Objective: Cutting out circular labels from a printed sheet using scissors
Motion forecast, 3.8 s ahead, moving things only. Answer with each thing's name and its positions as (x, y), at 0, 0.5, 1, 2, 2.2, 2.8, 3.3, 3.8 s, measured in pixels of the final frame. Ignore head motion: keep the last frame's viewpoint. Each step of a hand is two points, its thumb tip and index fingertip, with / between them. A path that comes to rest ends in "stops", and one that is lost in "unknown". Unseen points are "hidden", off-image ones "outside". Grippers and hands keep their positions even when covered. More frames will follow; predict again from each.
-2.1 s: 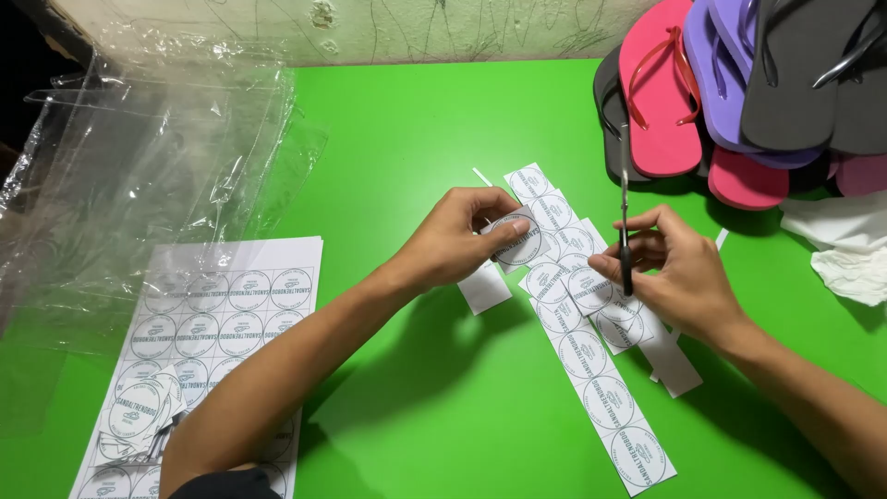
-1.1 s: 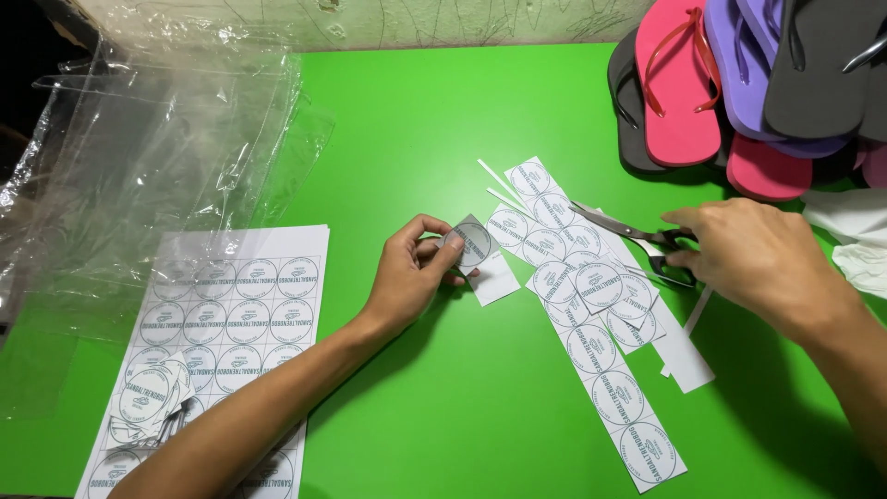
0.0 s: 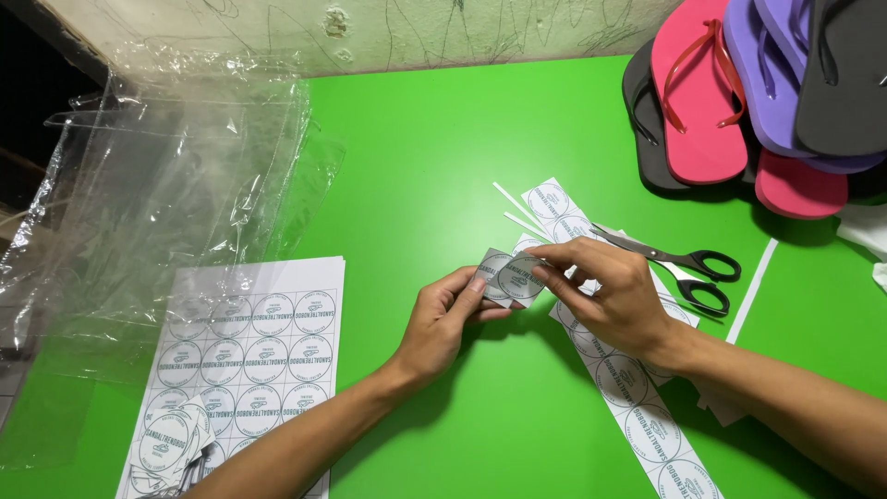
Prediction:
stack of cut square labels: (496, 274) (507, 284) (496, 281) (513, 306) (515, 309) (502, 281) (518, 308) (512, 289)
left hand: (482, 276)/(510, 270) (505, 288)/(523, 278) (492, 289)/(512, 280) (513, 308)/(533, 287) (515, 312)/(535, 290) (492, 288)/(511, 268) (515, 311)/(531, 282) (507, 303)/(521, 288)
right hand: (537, 268)/(529, 254) (533, 277)/(532, 262) (617, 343)/(606, 277) (527, 287)/(527, 279) (510, 292)/(511, 279) (585, 319)/(569, 282) (522, 282)/(509, 263) (661, 356)/(659, 297)

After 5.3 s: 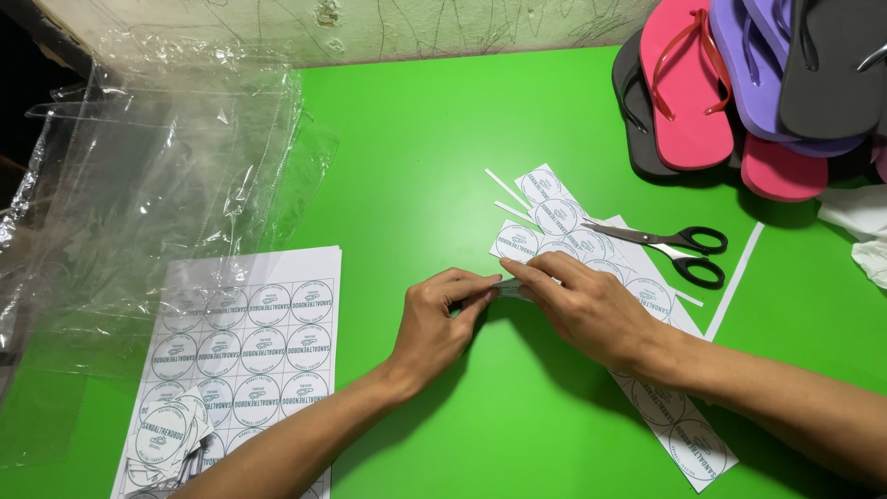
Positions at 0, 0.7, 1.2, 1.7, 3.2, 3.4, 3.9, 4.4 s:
black-handled scissors: (665, 244) (665, 244) (665, 244) (666, 241) (698, 241) (698, 241) (698, 241) (676, 241)
long strip of printed labels: (658, 398) (658, 398) (658, 398) (658, 398) (665, 375) (637, 375) (543, 326) (529, 332)
stack of cut square labels: (507, 286) (496, 262) (411, 250) stops
left hand: (491, 292)/(505, 281) (465, 265)/(449, 240) (467, 277)/(457, 279) (491, 285)/(494, 279) (505, 305)/(512, 295) (512, 306)/(518, 288) (527, 318)/(532, 309) (509, 320)/(520, 261)
right hand: (529, 284)/(512, 268) (501, 260)/(489, 241) (433, 234)/(436, 206) (699, 265)/(688, 245) (597, 345)/(593, 291) (586, 327)/(587, 300) (613, 271)/(601, 240) (701, 281)/(702, 244)

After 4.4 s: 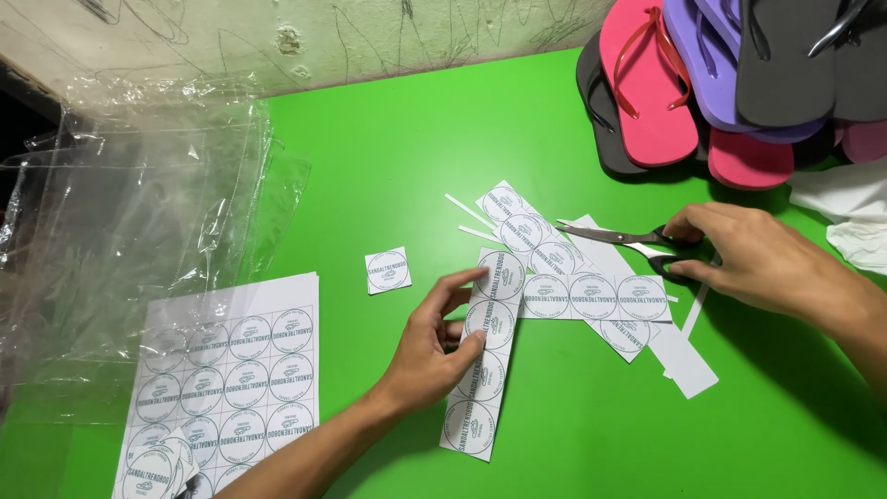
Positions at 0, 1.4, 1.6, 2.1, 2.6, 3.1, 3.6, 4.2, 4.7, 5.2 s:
black-handled scissors: (642, 241) (590, 322) (582, 330) (577, 336) (559, 353) (553, 358) (551, 358) (549, 359) stops
long strip of printed labels: (484, 353) (469, 344) (467, 342) (460, 333) (480, 355) (480, 367) stops
left hand: (482, 335)/(488, 274) (480, 306)/(475, 325) (477, 303)/(479, 318) (472, 302)/(477, 300) (504, 336)/(511, 347) (508, 342)/(503, 364) (510, 346)/(515, 359) (511, 345)/(510, 363) (509, 346)/(513, 361) (507, 346)/(516, 354)
right hand: (676, 276)/(675, 239) (619, 388)/(589, 334) (610, 387)/(597, 348) (601, 387)/(592, 354) (580, 400)/(569, 361) (581, 406)/(572, 372) stops

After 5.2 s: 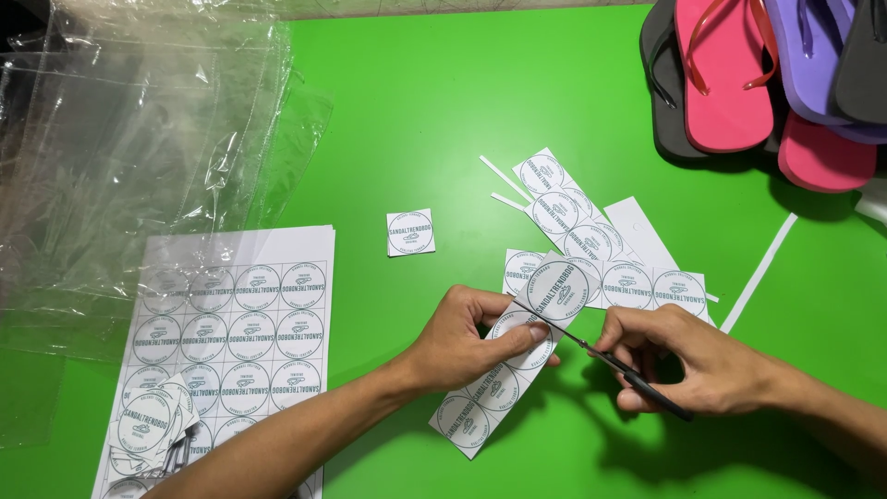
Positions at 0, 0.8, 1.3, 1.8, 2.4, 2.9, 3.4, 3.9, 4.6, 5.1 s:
left hand: (545, 333)/(552, 341) (539, 322)/(551, 332) (540, 323)/(553, 329) (539, 322)/(548, 332) (541, 322)/(553, 327) (533, 313)/(544, 326) (533, 310)/(534, 335) (534, 311)/(527, 338) (527, 303)/(533, 328) (528, 304)/(530, 330)
right hand: (615, 406)/(609, 368) (613, 399)/(610, 363) (615, 398)/(612, 364) (616, 395)/(613, 366) (616, 393)/(614, 365) stops

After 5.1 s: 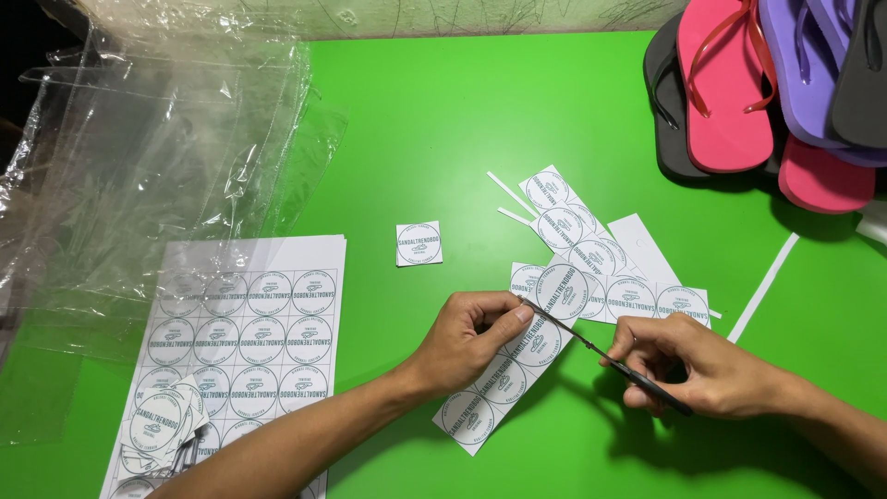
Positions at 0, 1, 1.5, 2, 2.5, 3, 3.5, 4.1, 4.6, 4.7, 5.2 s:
black-handled scissors: (603, 356) (618, 324) (622, 302) (645, 304) (614, 358) (604, 367) stops
long strip of printed labels: (514, 353) (508, 383) (522, 378) (515, 312) (523, 327) (532, 344) stops
left hand: (532, 314)/(533, 340) (539, 320)/(545, 341) (564, 353)/(558, 358) (525, 309)/(538, 302) (531, 322)/(544, 325) (547, 340)/(555, 349) (546, 341)/(553, 355) (546, 341)/(554, 355) (545, 342)/(553, 353) stops
right hand: (617, 400)/(621, 376) (632, 378)/(628, 345) (590, 345)/(601, 301) (631, 350)/(637, 314) (620, 405)/(622, 370) (614, 419)/(615, 380) stops

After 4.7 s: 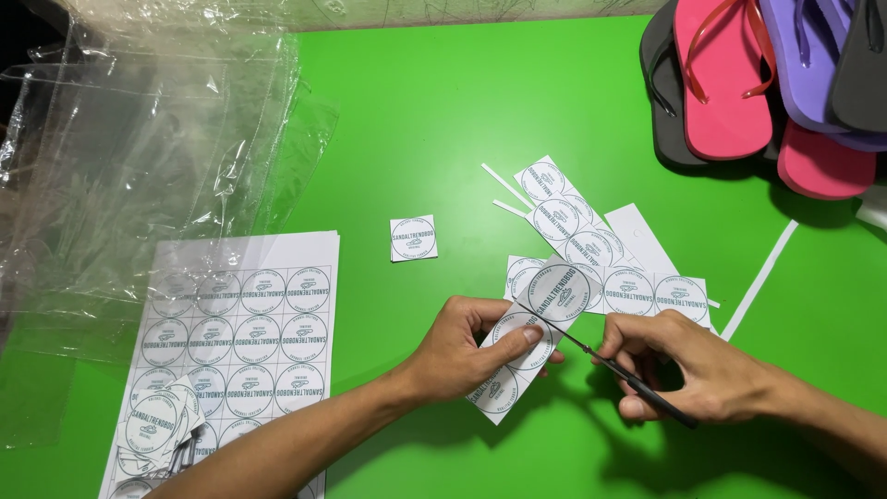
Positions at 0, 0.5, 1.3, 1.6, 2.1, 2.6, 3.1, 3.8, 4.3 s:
long strip of printed labels: (528, 340) (527, 338) (527, 338) (527, 337) (527, 337) (528, 333) (539, 354) stops
left hand: (543, 335)/(548, 346) (539, 331)/(549, 340) (537, 326)/(549, 340) (538, 326)/(546, 345) (536, 327)/(548, 341) (528, 320)/(541, 329) (540, 338)/(550, 353) (540, 336)/(555, 344) (540, 335)/(555, 343)

